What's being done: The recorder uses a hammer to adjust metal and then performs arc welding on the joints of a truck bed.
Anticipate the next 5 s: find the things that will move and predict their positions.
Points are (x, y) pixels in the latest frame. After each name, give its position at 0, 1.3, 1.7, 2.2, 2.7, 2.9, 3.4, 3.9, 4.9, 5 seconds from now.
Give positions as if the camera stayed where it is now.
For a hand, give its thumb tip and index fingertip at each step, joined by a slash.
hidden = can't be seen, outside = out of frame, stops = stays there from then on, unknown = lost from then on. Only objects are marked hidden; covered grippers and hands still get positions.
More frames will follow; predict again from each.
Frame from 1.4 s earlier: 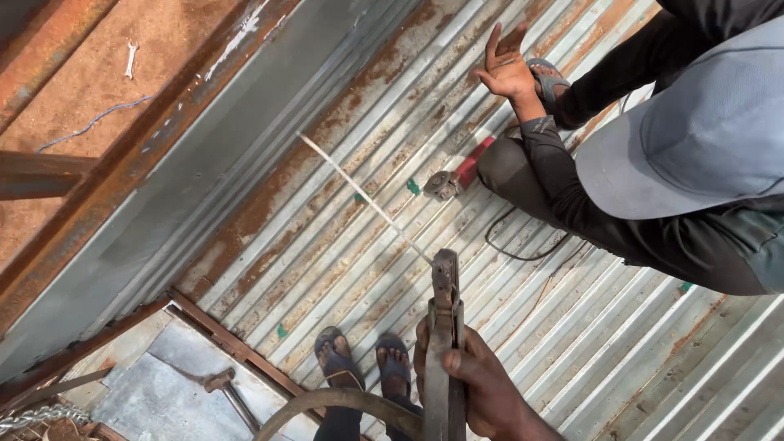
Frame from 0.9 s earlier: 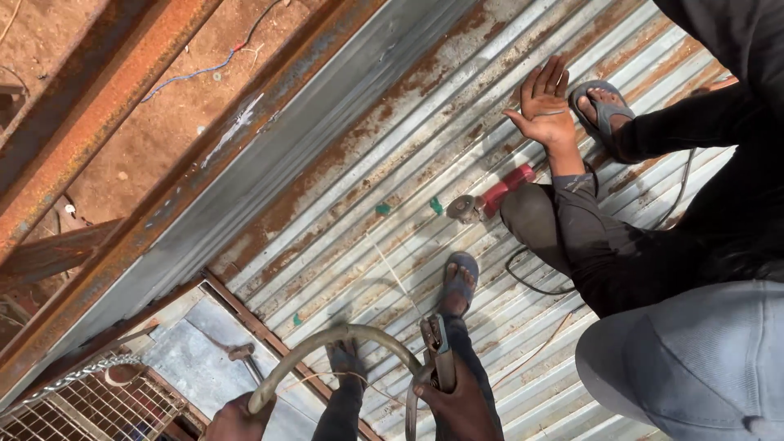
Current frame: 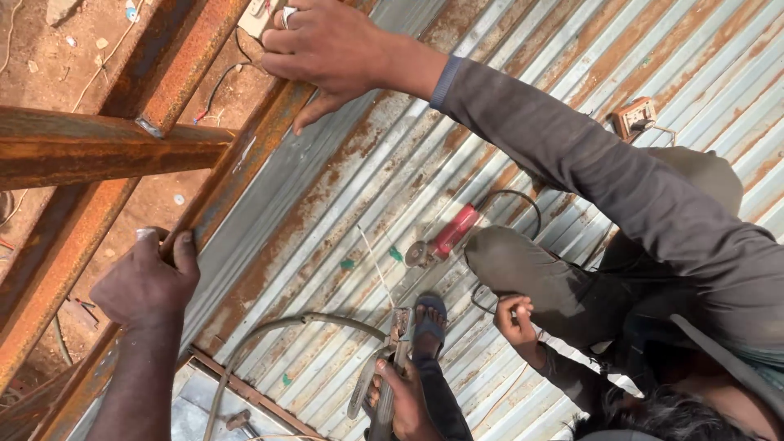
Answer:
welding electrode holder with rod: (392, 361) (351, 331) (343, 341) (351, 334) (402, 274) (439, 234) (449, 131) (447, 118) (402, 133) (401, 132)
thick grey welding cable: (294, 320) (314, 327) (290, 325) (280, 329) (313, 305) (350, 271) (370, 202) (382, 190) (413, 183) (414, 181)
right hand: (381, 362)/(380, 360) (302, 138)/(280, 58) (397, 185)/(398, 175) (465, 185)/(474, 163) (506, 124)/(514, 105) (524, 127)/(537, 105) (457, 129)/(448, 130) (470, 114)/(452, 97) (406, 126)/(404, 127) (404, 126)/(402, 126)

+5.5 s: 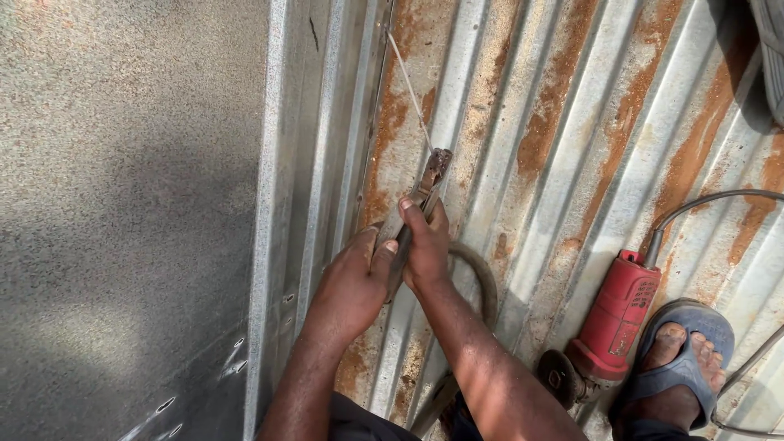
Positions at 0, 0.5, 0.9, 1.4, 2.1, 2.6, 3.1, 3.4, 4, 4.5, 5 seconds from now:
welding electrode holder with rod: (413, 218) (412, 217) (413, 217) (413, 217) (415, 217) (413, 215) (417, 219) (437, 217) outside outside (689, 92)
thick grey welding cable: (488, 288) (490, 291) (489, 288) (490, 289) (489, 287) (489, 288) (490, 288) (491, 282) (512, 373) (479, 94) (540, 147)
left hand: (388, 244)/(369, 233) (390, 240)/(378, 241) (387, 244)/(369, 234) (387, 244)/(368, 235) (387, 241)/(374, 234) (386, 240)/(378, 241) (388, 245)/(371, 237) (399, 244)/(389, 235) (501, 391)/(493, 367) (402, 172)/(397, 175) (491, 148)/(474, 137)
right hand: (406, 201)/(408, 195) (405, 199)/(406, 192) (407, 199)/(408, 192) (407, 197)/(407, 193) (409, 197)/(413, 190) (404, 197)/(407, 191) (409, 198)/(412, 192) (441, 191)/(441, 184) unknown

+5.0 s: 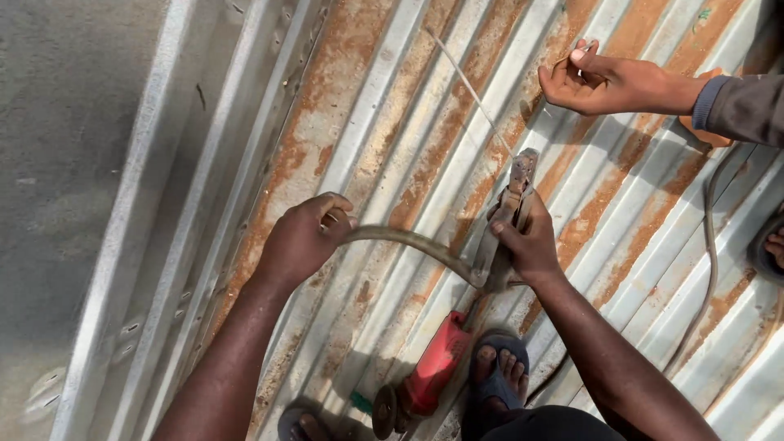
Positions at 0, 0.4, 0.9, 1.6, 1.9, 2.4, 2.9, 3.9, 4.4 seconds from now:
welding electrode holder with rod: (505, 220) (498, 266) (556, 327) (478, 208) (401, 171) (381, 194) (356, 234) (359, 232) (357, 227)
thick grey welding cable: (398, 235) (394, 255) (327, 277) (329, 244) (227, 238) (305, 197) (307, 209) stops
short metal rod stub: (579, 64) (579, 64) (579, 64) (292, 125) (284, 102) (275, 78) (272, 86) (279, 84) (279, 84)
left hand: (357, 230)/(349, 215) (380, 268)/(373, 257) (543, 107)/(532, 71) (301, 132)/(305, 125) (296, 125)/(297, 118) (274, 96)/(267, 95) (265, 100)/(261, 105) (273, 100)/(268, 103) (274, 98)/(270, 104)
right hand: (498, 226)/(504, 197) (484, 271)/(498, 230) (546, 350)/(548, 298) (465, 219)/(469, 192) (405, 151)/(397, 154) (377, 183)/(400, 169) (341, 226)/(376, 207) (332, 233)/(371, 210) (334, 228)/(348, 211)

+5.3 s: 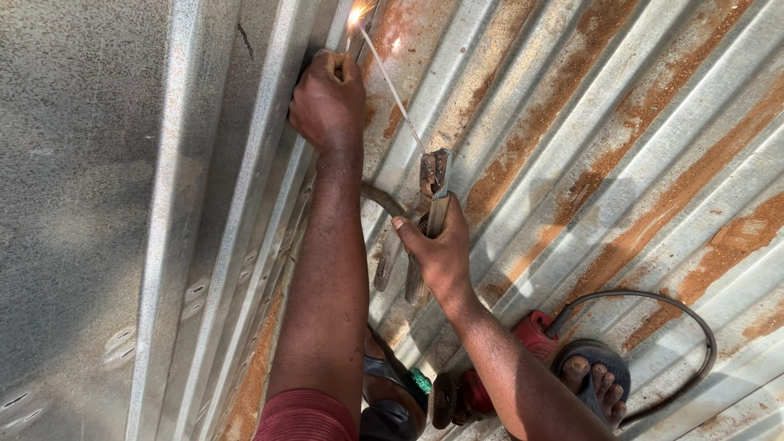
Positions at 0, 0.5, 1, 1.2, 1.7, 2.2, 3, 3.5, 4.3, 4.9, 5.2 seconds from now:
left hand: (344, 59)/(339, 63) (345, 59)/(338, 62) (343, 59)/(338, 63) (343, 58)/(337, 63) (343, 61)/(332, 63) (344, 60)/(328, 60) (348, 67)/(335, 61) (344, 63)/(321, 63) (346, 59)/(337, 60) (353, 55)/(346, 66) (353, 56)/(347, 67)
right hand: (399, 219)/(415, 200) (399, 220)/(417, 200) (401, 217)/(418, 200) (401, 217)/(422, 193) (400, 217)/(418, 191) (401, 220)/(419, 202) (398, 220)/(416, 204) (401, 214)/(431, 188) (403, 217)/(421, 194) stops

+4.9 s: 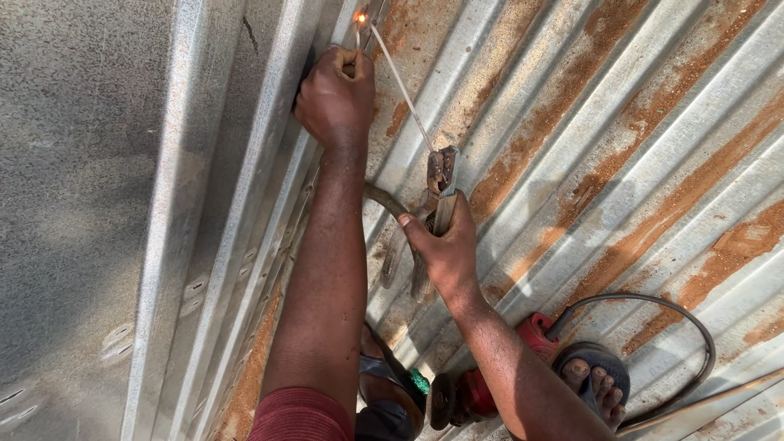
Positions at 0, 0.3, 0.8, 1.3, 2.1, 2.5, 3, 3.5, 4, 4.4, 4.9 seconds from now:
left hand: (358, 52)/(351, 63) (358, 53)/(352, 64) (353, 56)/(347, 62) (349, 55)/(344, 59) (346, 54)/(340, 59) (346, 59)/(333, 57) (345, 54)/(333, 52) stops
right hand: (404, 217)/(423, 196) (406, 217)/(424, 197) (405, 216)/(423, 193) (404, 215)/(423, 187) (404, 215)/(421, 191) (402, 213)/(422, 188) (401, 213)/(433, 183) (402, 213)/(422, 184) (403, 212)/(427, 190) (407, 213)/(462, 187) (403, 213)/(419, 189)

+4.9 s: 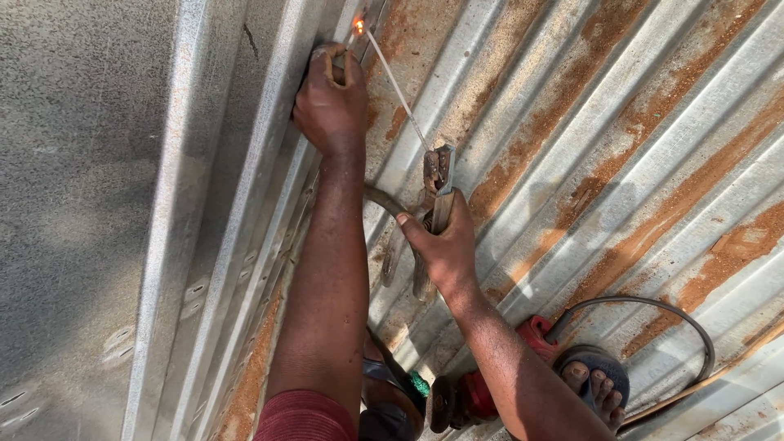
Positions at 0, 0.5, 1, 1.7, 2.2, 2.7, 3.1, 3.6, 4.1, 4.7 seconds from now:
welding electrode holder with rod: (432, 216) (434, 216) (439, 217) (483, 210) (487, 207) (473, 210) (454, 213) (454, 211) (452, 212) (445, 217)
thick grey welding cable: (380, 196) (380, 198) (319, 212) (320, 215) (319, 217) (320, 217) (320, 216) (320, 216) (318, 219) (315, 224)
short metal rod stub: (352, 42) (352, 42) (357, 47) (363, 47) (363, 55) stops
left hand: (348, 57)/(335, 55) (346, 61)/(334, 60) (361, 66)/(353, 67) (363, 65)/(364, 65) (364, 71)/(369, 72) (360, 70)/(365, 74) (353, 72)/(361, 73) stops
right hand: (404, 216)/(420, 191) (405, 216)/(421, 194) (415, 213)/(432, 195) (468, 193)/(512, 185) (471, 192)/(514, 183) (454, 201)/(477, 182) (431, 213)/(452, 197) (428, 211)/(447, 189) (425, 213)/(447, 192) (413, 221)/(449, 186)

